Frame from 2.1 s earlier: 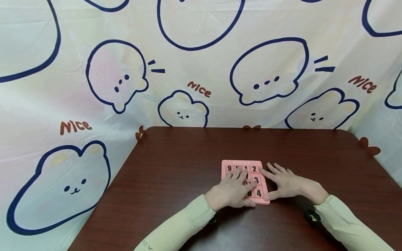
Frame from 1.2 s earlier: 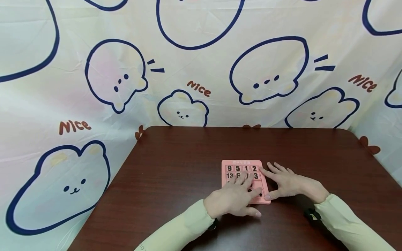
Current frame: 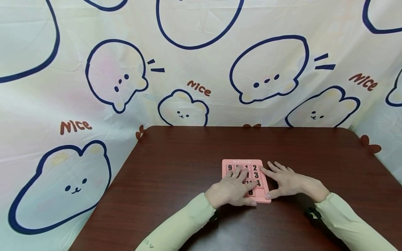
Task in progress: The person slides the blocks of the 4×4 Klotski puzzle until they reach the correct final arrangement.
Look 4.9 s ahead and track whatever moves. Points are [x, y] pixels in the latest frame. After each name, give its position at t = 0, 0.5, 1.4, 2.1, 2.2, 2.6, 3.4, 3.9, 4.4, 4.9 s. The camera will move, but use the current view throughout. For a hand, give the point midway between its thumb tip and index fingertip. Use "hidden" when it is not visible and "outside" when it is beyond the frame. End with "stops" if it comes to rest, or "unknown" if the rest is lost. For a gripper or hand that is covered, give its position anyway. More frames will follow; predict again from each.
pink number 8 tile: [251, 192] [251, 192] [257, 192] stops
pink number 12 tile: hidden hidden hidden hidden hidden [241, 192] [247, 192] [250, 192] stops

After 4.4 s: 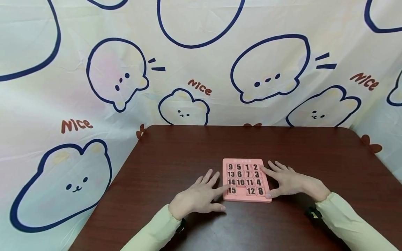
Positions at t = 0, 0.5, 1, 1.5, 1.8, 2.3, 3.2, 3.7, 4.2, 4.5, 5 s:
pink number 15 tile: [232, 190] [232, 190] [241, 191] stops
pink number 14 tile: [231, 182] [231, 182] [231, 182] [231, 182] [231, 182] [231, 184] [231, 190] stops
left hand: [225, 197] [227, 200] [239, 203] [231, 187] [229, 189] [227, 200] [227, 185] unknown

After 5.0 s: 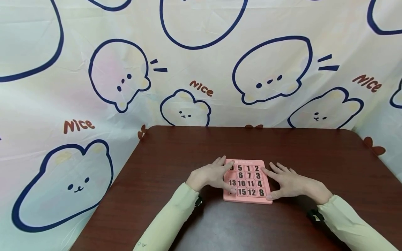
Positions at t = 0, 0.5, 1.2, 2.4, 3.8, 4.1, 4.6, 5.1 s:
pink number 9 tile: [232, 167] [231, 168] [232, 176] stops
pink number 5 tile: [240, 168] [240, 168] [240, 168] [233, 168] hidden hidden [232, 168] [232, 168]
left hand: [231, 176] [228, 181] [229, 188] [234, 176] unknown

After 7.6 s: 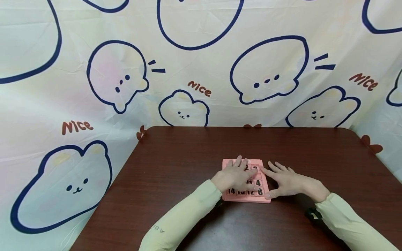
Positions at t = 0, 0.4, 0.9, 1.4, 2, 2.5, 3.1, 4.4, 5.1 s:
pink number 4 tile: [258, 183] [258, 183] [258, 183] [258, 183] [257, 178] stops
pink number 8 tile: [260, 192] [260, 192] [260, 192] [260, 192] [260, 192] [260, 192] hidden [258, 183] [258, 183]
left hand: [255, 179] [254, 177] [252, 192] [254, 198] [256, 191] [256, 189] unknown

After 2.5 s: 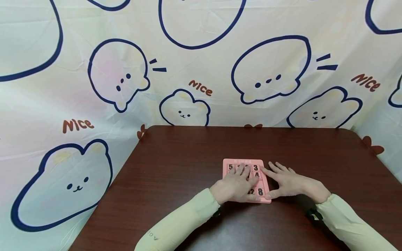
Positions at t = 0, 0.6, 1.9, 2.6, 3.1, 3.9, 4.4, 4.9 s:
pink number 8 tile: [260, 192] hidden [259, 183] stops
pink number 12 tile: [251, 192] [251, 192] [251, 192] [254, 192] [260, 192] stops
pink number 15 tile: [241, 191] [241, 191] [241, 191] [241, 191] [241, 191] [241, 191] [243, 191] [250, 191]

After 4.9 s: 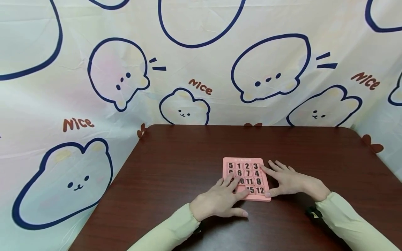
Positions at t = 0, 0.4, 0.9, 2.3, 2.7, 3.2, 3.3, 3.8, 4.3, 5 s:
pink number 14 tile: [231, 189] [231, 189] [231, 189] [241, 190] stops
left hand: [246, 203] [240, 198] [228, 200] [234, 192] [227, 187] [227, 193] [227, 194] [230, 193] unknown

